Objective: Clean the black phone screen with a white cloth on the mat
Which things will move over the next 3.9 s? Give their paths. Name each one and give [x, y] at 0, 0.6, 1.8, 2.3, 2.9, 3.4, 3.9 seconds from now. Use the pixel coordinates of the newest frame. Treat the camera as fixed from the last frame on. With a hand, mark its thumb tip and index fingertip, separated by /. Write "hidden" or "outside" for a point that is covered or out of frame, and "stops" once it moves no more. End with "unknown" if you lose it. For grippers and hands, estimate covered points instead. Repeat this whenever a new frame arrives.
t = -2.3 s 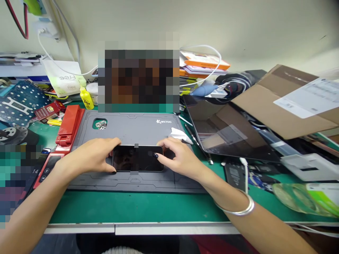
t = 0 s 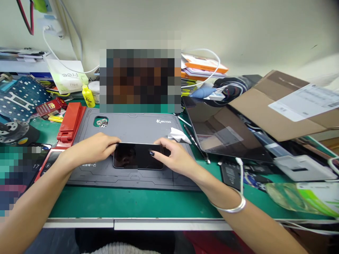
left hand: [116, 146]/[117, 151] [115, 145]/[116, 152] [122, 155]/[117, 146] [121, 160]/[116, 151] [121, 156]/[117, 148] [123, 159]/[116, 149] [124, 161]/[117, 149]

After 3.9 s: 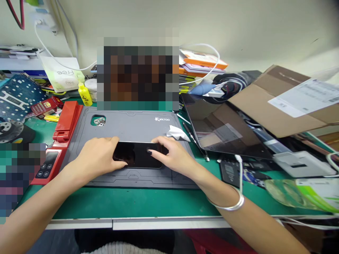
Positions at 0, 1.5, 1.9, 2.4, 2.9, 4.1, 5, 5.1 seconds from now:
white cloth: [177, 133] [136, 155] [128, 158] [116, 160] [113, 158] [150, 154] [183, 131] [183, 131]
left hand: [122, 161]/[115, 148] [110, 164]/[114, 151] [111, 163]/[114, 151] [110, 163]/[115, 153] [111, 162]/[112, 154] [118, 165]/[118, 146] stops
right hand: [150, 150]/[153, 149] [146, 180]/[137, 164] [138, 186]/[127, 168] [127, 193]/[115, 169] [118, 195]/[111, 164] [152, 186]/[146, 156] [157, 160]/[150, 140] [152, 165]/[143, 143]

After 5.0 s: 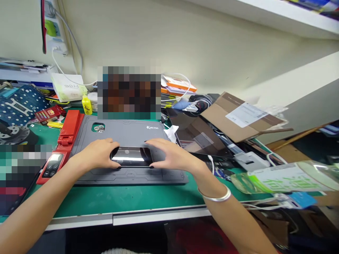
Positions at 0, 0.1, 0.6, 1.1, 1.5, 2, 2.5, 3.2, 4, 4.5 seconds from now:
clear screen protector: [132, 157] [132, 157] [132, 157] [132, 157] [132, 157] [134, 157] [135, 157] [136, 156] [154, 134] [154, 134]
right hand: [151, 161]/[145, 144] [148, 166]/[140, 147] [151, 163]/[142, 151] [154, 164]/[141, 153] [157, 163]/[141, 156] [163, 164]/[141, 158] [160, 159]/[144, 153] [153, 164]/[144, 144] [164, 146]/[163, 135] [156, 144]/[159, 136]

